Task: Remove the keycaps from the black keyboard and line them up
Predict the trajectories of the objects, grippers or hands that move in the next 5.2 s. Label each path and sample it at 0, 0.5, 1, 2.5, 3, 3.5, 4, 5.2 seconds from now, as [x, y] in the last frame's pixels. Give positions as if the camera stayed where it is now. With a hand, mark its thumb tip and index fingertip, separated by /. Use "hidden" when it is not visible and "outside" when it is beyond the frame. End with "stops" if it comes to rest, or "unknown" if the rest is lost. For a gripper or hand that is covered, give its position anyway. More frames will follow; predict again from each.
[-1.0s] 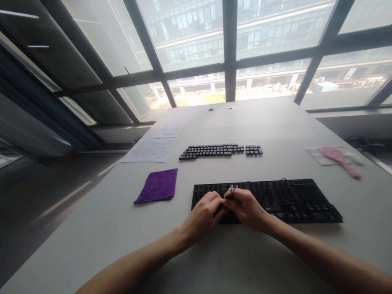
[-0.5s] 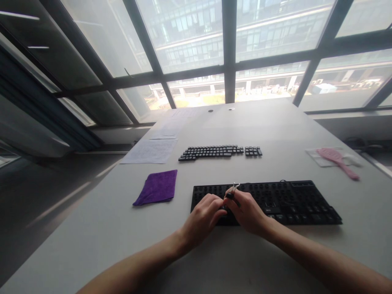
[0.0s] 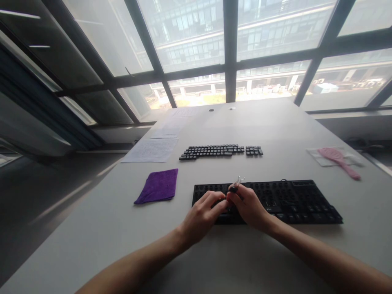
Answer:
wire keycap puller with black handle: [233, 189] [234, 187] [233, 188] [229, 196] [234, 197] [237, 196] [239, 188] [238, 189]
black keycap: [227, 203] [199, 158] [198, 157] [198, 157] [198, 157] [198, 157] [198, 157] hidden
black keycap: hidden hidden hidden hidden hidden hidden [233, 202] [202, 157]
left hand: [222, 209]/[230, 206] [200, 161]/[199, 160] [199, 160]/[199, 160] [221, 205]/[226, 208] [233, 217]/[229, 212] [230, 208]/[231, 205] [229, 207]/[233, 203] [202, 161]/[203, 159]
right hand: [229, 194]/[231, 200] [229, 190]/[229, 198] [228, 190]/[229, 199] [227, 202]/[233, 209] [230, 203]/[230, 208] [232, 201]/[233, 206] [234, 194]/[235, 198] [233, 193]/[236, 202]

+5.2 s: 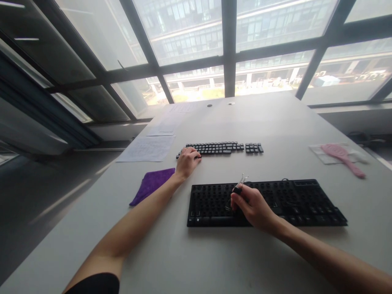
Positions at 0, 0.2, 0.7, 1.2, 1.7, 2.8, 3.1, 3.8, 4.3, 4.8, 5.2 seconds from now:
wire keycap puller with black handle: [237, 191] [237, 191] [248, 179] [237, 194] [235, 209] [242, 193] [244, 189] [245, 186] [246, 187] [249, 183] [243, 193]
black keycap: hidden hidden hidden hidden hidden hidden [240, 204] [204, 159] stops
left hand: [200, 159]/[200, 158] [200, 158]/[200, 157] [206, 165]/[208, 164] [227, 203]/[231, 206] [232, 215]/[233, 213] [237, 213]/[238, 206] [236, 211]/[242, 209] [205, 160]/[205, 160] [203, 157]/[203, 156] [212, 167]/[215, 159] [234, 207]/[237, 208]
right hand: [232, 195]/[235, 205] [232, 195]/[235, 205] [242, 182]/[243, 189] [233, 198]/[239, 205] [235, 212]/[239, 219] [238, 199]/[239, 202] [240, 193]/[242, 199] [240, 189]/[242, 198] [240, 190]/[243, 199] [244, 187]/[246, 195] [240, 197]/[245, 203]

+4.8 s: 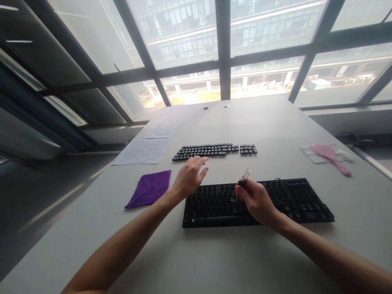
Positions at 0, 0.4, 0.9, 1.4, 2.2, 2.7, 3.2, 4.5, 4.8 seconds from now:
wire keycap puller with black handle: [242, 183] [237, 193] [235, 197] [240, 197] [241, 198] [244, 189] [249, 185] stops
black keycap: hidden hidden hidden hidden hidden [238, 203] [224, 188] [215, 188] [216, 190]
left hand: [207, 168]/[210, 161] [229, 207]/[231, 208] [227, 207]/[228, 212] [238, 216]/[234, 212] [236, 211]/[234, 203] [234, 209]/[240, 208] [222, 190]/[226, 191] [216, 193]/[219, 187] [220, 194]/[213, 192]
right hand: [237, 188]/[240, 195] [234, 197]/[238, 203] [232, 205]/[241, 212] [236, 205]/[237, 210] [236, 202]/[235, 208] [239, 193]/[239, 198] [242, 187]/[241, 194] stops

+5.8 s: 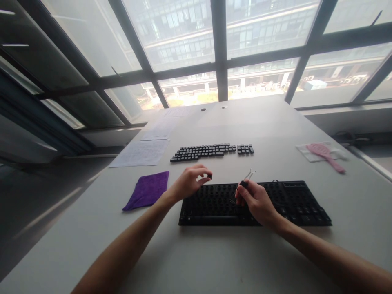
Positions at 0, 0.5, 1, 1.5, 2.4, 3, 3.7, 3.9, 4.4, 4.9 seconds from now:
wire keycap puller with black handle: [244, 185] [245, 184] [248, 181] [243, 190] [244, 196] [248, 193] [247, 189] [247, 189] [246, 189] [253, 185]
black keycap: [209, 176] [202, 157] [200, 157] [200, 157] [200, 157] [200, 157] [200, 157] hidden hidden hidden
black keycap: hidden hidden hidden hidden hidden hidden [219, 176] [206, 164] [204, 157] hidden
left hand: [209, 178]/[212, 176] [202, 160]/[203, 160] [200, 158]/[200, 154] [230, 206]/[235, 207] [237, 216]/[238, 211] [237, 212]/[239, 206] [218, 180]/[219, 176] [207, 164]/[206, 164] [205, 160]/[205, 160] [201, 154]/[202, 152]
right hand: [238, 186]/[238, 195] [238, 186]/[238, 195] [242, 182]/[241, 190] [239, 194]/[242, 203] [239, 203]/[238, 209] [241, 198]/[240, 201] [241, 193]/[241, 197] [241, 192]/[241, 198] [241, 192]/[242, 200] [248, 187]/[247, 193]

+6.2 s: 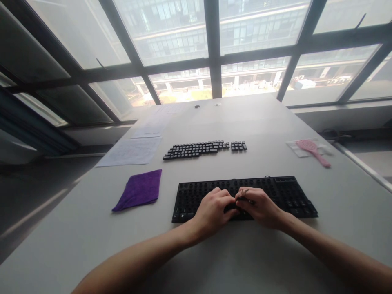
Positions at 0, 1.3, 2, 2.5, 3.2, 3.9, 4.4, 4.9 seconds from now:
wire keycap puller with black handle: [243, 196] [245, 185] [245, 184] [245, 184] [252, 177] [245, 189] [247, 199] [254, 191]
black keycap: hidden [237, 199] [202, 156] [201, 158] [201, 156] stops
left hand: [238, 213]/[236, 209] [235, 208]/[241, 203] [202, 158]/[203, 157] [201, 160]/[201, 159] [201, 153]/[202, 150] [233, 204]/[240, 204] [244, 212]/[242, 207] [245, 208]/[242, 207]
right hand: [237, 201]/[239, 209] [240, 189]/[240, 194] [240, 187]/[238, 192] [240, 187]/[239, 194] [248, 179]/[246, 184] [241, 193]/[245, 200] [243, 203]/[244, 210] [247, 198]/[245, 202]

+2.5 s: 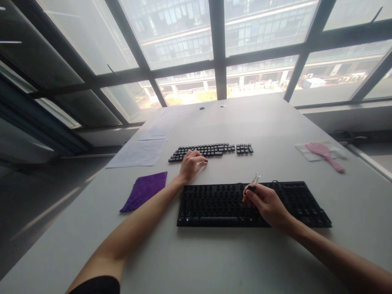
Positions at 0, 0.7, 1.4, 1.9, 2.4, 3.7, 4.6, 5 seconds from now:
wire keycap puller with black handle: [251, 189] [259, 181] [251, 194] [253, 204] [261, 196] [261, 188] [259, 189] [267, 185]
black keycap: hidden hidden hidden hidden hidden [259, 215] [210, 155] [211, 156]
left hand: [206, 163]/[206, 161] [206, 156]/[207, 152] [239, 209]/[247, 209] [251, 218]/[248, 213] [251, 214]/[248, 213] [257, 221]/[259, 212] [210, 159]/[210, 154] [209, 157]/[209, 154]
right hand: [246, 192]/[245, 199] [255, 184]/[252, 189] [248, 198]/[252, 206] [250, 209]/[250, 217] [254, 204]/[252, 208] [256, 190]/[256, 201] [255, 192]/[254, 201] [263, 185]/[257, 193]

